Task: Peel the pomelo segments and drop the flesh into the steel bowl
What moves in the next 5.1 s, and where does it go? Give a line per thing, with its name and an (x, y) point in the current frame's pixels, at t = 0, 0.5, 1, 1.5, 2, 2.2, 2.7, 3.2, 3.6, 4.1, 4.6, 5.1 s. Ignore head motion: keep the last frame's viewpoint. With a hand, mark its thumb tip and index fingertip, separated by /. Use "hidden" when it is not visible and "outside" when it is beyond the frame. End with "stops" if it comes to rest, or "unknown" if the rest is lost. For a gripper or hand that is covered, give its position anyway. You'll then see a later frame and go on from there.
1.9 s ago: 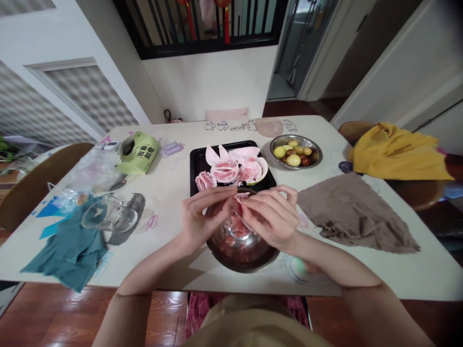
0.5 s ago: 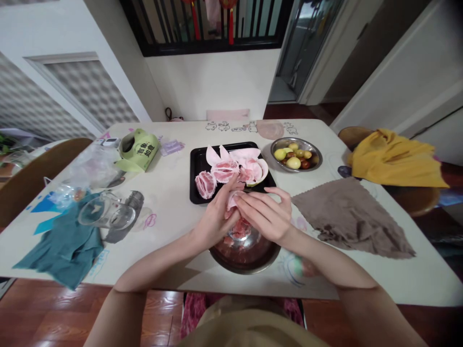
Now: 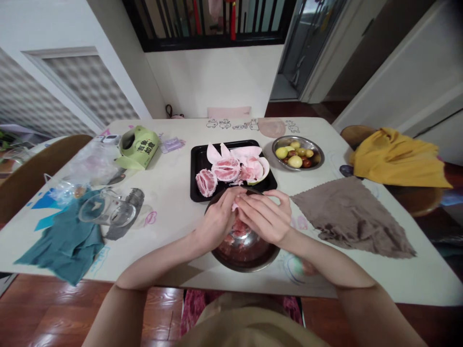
pink pomelo segment: (236, 203) (239, 199) (236, 194) (235, 190) (233, 203) (236, 195) (238, 189) (233, 192) (230, 193) (233, 211) (227, 200) (235, 209)
left hand: (233, 207)/(248, 190) (235, 203)/(246, 189) (238, 197)/(244, 184) (237, 195)/(238, 182) (244, 204)/(247, 186) (243, 202)/(248, 185) (241, 197)/(244, 185) (233, 197)/(240, 185) (239, 200)/(240, 179) (241, 215)/(242, 195) (234, 204)/(234, 188) (238, 214)/(238, 200)
right hand: (241, 206)/(235, 203) (243, 196)/(239, 199) (247, 187)/(243, 191) (247, 185)/(244, 187) (248, 198)/(236, 199) (256, 189)/(243, 191) (262, 175)/(254, 178) (257, 178)/(252, 176) (250, 191)/(241, 187) (250, 210)/(238, 201) (241, 201)/(235, 191) (245, 202)/(235, 193)

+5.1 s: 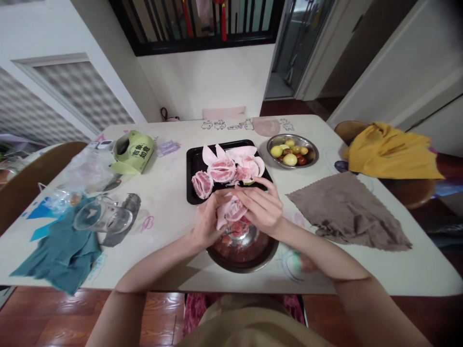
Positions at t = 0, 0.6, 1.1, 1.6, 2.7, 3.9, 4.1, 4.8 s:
pink pomelo segment: (229, 210) (231, 206) (231, 212) (229, 207) (221, 188) (226, 198) (226, 196) (229, 193)
right hand: (238, 203)/(228, 195) (245, 199)/(231, 192) (247, 204)/(236, 193) (254, 194)/(242, 183) (257, 167)/(248, 161) (238, 199)/(228, 195) (241, 193)/(233, 190) (244, 179)/(237, 173)

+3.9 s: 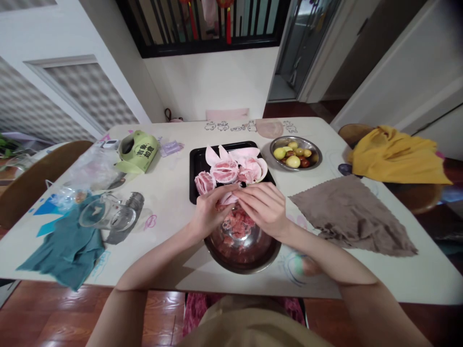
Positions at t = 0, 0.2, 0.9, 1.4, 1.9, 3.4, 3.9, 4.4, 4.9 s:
pink pomelo segment: (229, 199) (229, 197) (232, 194) (227, 198) (226, 208) (228, 200) (227, 214) stops
left hand: (235, 201)/(239, 188) (237, 201)/(238, 188) (238, 198)/(232, 184) (235, 202)/(236, 188) (232, 210)/(238, 200) (233, 206)/(241, 185) (232, 220)/(239, 203) (234, 213)/(240, 201) (234, 218)/(238, 204)
right hand: (241, 199)/(232, 196) (244, 194)/(237, 191) (247, 180)/(240, 174) (238, 199)/(234, 195) (230, 212)/(224, 207) (242, 196)/(239, 194) (245, 211)/(242, 214) (253, 214)/(247, 216) (245, 214)/(244, 213)

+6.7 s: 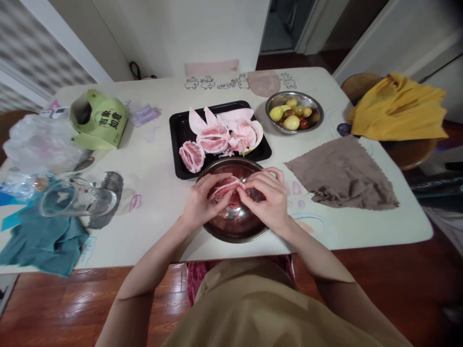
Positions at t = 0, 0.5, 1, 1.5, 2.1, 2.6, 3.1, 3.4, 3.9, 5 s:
pink pomelo segment: (225, 188) (220, 184) (228, 187) (228, 171) (223, 148) (219, 154) (220, 153) (218, 156) (221, 156) (229, 170)
left hand: (231, 192)/(233, 177) (226, 186)/(227, 167) (229, 194)/(232, 169) (233, 185)/(228, 157) (222, 156)/(222, 139) (224, 159)/(223, 148) (223, 157)/(221, 147) (225, 159)/(224, 148) (227, 162)/(224, 146) (227, 181)/(235, 157)
right hand: (242, 185)/(245, 192) (242, 185)/(242, 190) (226, 192)/(234, 183) (230, 180)/(231, 161) (230, 160)/(220, 139) (231, 162)/(220, 145) (231, 161)/(226, 149) (230, 166)/(224, 152) (235, 163)/(225, 143) (236, 174)/(231, 157)

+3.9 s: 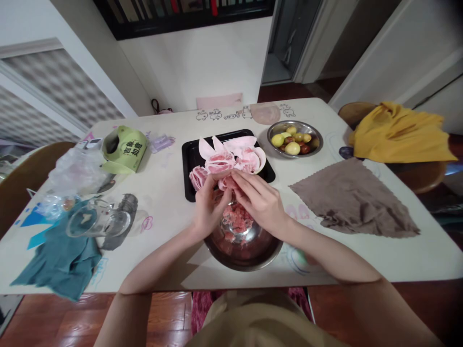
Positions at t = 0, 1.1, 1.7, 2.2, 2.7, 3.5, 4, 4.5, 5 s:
pink pomelo segment: (227, 183) (234, 198) (232, 189) (232, 188) (233, 189) (229, 185) (230, 189) stops
left hand: (232, 189)/(229, 174) (232, 208)/(238, 188) (230, 196)/(237, 178) (236, 197)/(231, 176) (228, 192)/(236, 179) (228, 188)/(229, 178) (230, 192)/(232, 182) stops
right hand: (239, 190)/(230, 173) (241, 201)/(235, 188) (239, 192)/(235, 177) (237, 192)/(233, 176) (239, 192)/(235, 179) (238, 195)/(234, 179) (243, 198)/(234, 191) (244, 196)/(237, 195) (241, 201)/(236, 200)

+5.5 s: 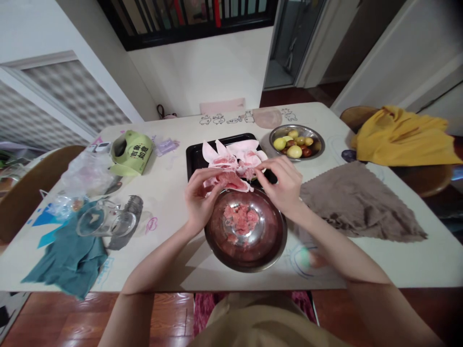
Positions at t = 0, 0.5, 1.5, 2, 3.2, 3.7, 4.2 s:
pink pomelo segment: (230, 181) (228, 177) (238, 145) stops
left hand: (225, 182)/(223, 174) (220, 177)/(217, 171) (235, 148)/(230, 141) (233, 148)/(229, 141) (232, 145)/(227, 140) (233, 146)/(230, 142) (236, 149)/(232, 144)
right hand: (258, 172)/(255, 173) (251, 178)/(243, 172) (244, 160)/(239, 153) (242, 160)/(237, 155) (245, 161)/(236, 150) (241, 165)/(234, 157) (242, 164)/(236, 157)

